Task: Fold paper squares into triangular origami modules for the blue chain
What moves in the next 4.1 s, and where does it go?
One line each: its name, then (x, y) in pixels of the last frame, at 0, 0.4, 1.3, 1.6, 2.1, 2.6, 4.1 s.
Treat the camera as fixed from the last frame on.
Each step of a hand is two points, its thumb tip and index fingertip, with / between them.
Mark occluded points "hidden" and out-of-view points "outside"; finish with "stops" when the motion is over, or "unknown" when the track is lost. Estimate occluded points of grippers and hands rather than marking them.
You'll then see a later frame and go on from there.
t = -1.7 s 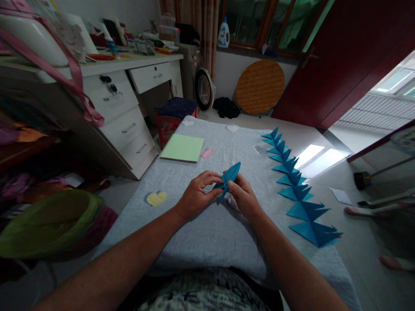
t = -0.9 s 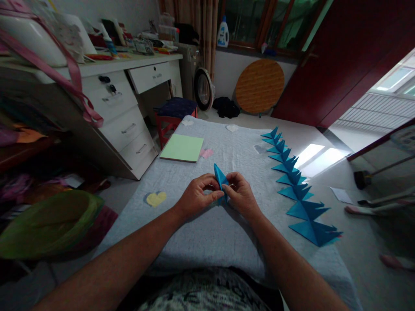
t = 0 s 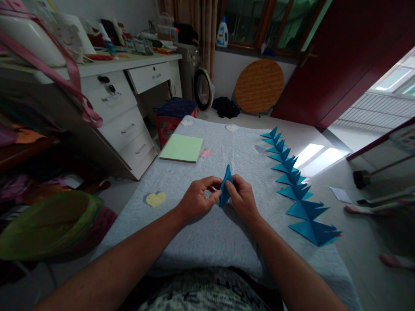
blue folded paper crane: (226, 185) (226, 185) (223, 182) (221, 181) (218, 180) (220, 181) (224, 178)
left hand: (221, 193)/(226, 188) (225, 195)/(224, 188) (219, 189)/(219, 189) (219, 189)/(218, 187) (221, 189)/(219, 175) (222, 192)/(217, 175) (220, 184)/(217, 184)
right hand: (226, 183)/(229, 191) (227, 183)/(228, 188) (218, 192)/(220, 186) (223, 191)/(219, 185) (221, 187)/(220, 184) (222, 185)/(224, 186) (221, 185)/(221, 184)

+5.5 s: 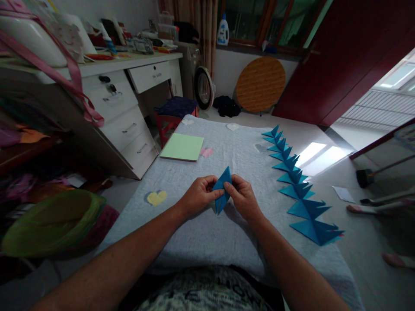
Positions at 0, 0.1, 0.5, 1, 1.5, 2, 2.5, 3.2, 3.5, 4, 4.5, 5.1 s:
blue folded paper crane: (222, 188) (223, 188) (225, 196) (226, 201) (225, 196) (216, 178) (215, 180) (216, 177) (216, 179) (224, 189) (218, 182) (224, 190)
left hand: (227, 193)/(225, 189) (227, 191)/(225, 191) (230, 197)/(228, 195) (232, 203)/(227, 204) (230, 200)/(230, 199) (221, 178)/(219, 181) (222, 182)/(218, 188) (221, 181)/(218, 184) (218, 180)/(207, 158) (214, 193)/(230, 186) (221, 181)/(225, 182) (225, 188)/(222, 178)
right hand: (223, 183)/(226, 190) (223, 184)/(226, 190) (222, 184)/(229, 193) (231, 178)/(227, 187) (240, 173)/(232, 182) (225, 183)/(226, 196) (220, 184)/(223, 192) (214, 191)/(219, 200) (216, 193)/(220, 202) (222, 191)/(223, 197) (223, 185)/(227, 180) (226, 180)/(227, 183)

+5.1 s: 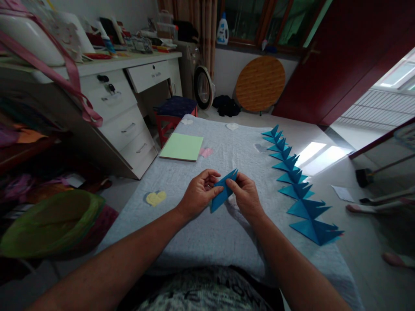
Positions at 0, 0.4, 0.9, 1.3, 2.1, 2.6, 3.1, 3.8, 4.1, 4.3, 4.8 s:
blue folded paper crane: (223, 190) (225, 186) (223, 186) (221, 187) (222, 196) (221, 195) (220, 196) (222, 195) (221, 196) stops
left hand: (225, 188)/(221, 178) (221, 188)/(218, 184) (220, 184)/(219, 187) (220, 185)/(218, 187) (225, 190)/(219, 196) (226, 188)/(218, 198) (226, 190)/(218, 198) (226, 192)/(221, 199) (226, 190)/(219, 198) (226, 192)/(218, 199) (226, 189)/(221, 192)
right hand: (225, 180)/(226, 183) (229, 178)/(229, 180) (224, 182)/(222, 182) (223, 182)/(222, 184) (225, 181)/(230, 190) (224, 182)/(228, 184) (229, 181)/(231, 184) (239, 174)/(240, 173) (221, 185)/(226, 190) (227, 180)/(229, 184) (221, 185)/(225, 188)

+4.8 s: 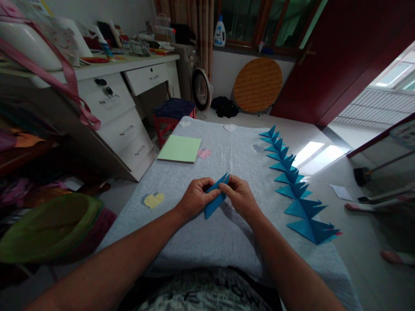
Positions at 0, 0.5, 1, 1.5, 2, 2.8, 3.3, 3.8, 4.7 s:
blue folded paper crane: (216, 196) (217, 197) (217, 195) (216, 197) (213, 198) (209, 203) stops
left hand: (223, 190)/(218, 193) (227, 195)/(220, 200) (225, 192)/(222, 196) (226, 196)/(228, 190) (223, 187)/(221, 192) stops
right hand: (218, 186)/(222, 189) (228, 178)/(229, 186) (222, 184)/(224, 189) (227, 180)/(226, 184) (225, 182)/(226, 184) (223, 186)/(225, 186) stops

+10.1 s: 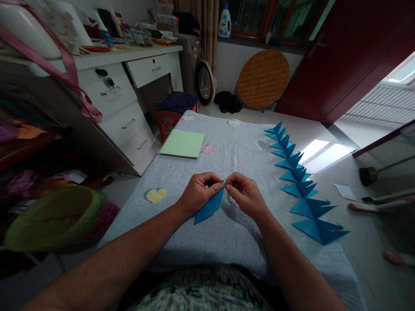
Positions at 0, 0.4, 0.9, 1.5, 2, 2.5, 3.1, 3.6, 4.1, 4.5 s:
blue folded paper crane: (211, 204) (210, 204) (211, 204) (210, 199) (210, 197) (220, 184) (221, 181) (219, 181) (217, 186) (217, 189)
left hand: (226, 184)/(224, 187) (223, 185)/(221, 188) (226, 185)/(224, 186) (223, 176)/(219, 179) (221, 174)/(220, 176) (226, 192)/(224, 178) (221, 179)/(219, 171) (217, 177)/(212, 168) unknown
right hand: (225, 187)/(227, 188) (224, 187)/(225, 187) (228, 186)/(227, 188) (228, 181)/(224, 184) (218, 193)/(223, 197) (226, 184)/(229, 190) (227, 183)/(227, 184) (229, 186)/(224, 179) (225, 191)/(217, 185) (224, 190)/(218, 189)

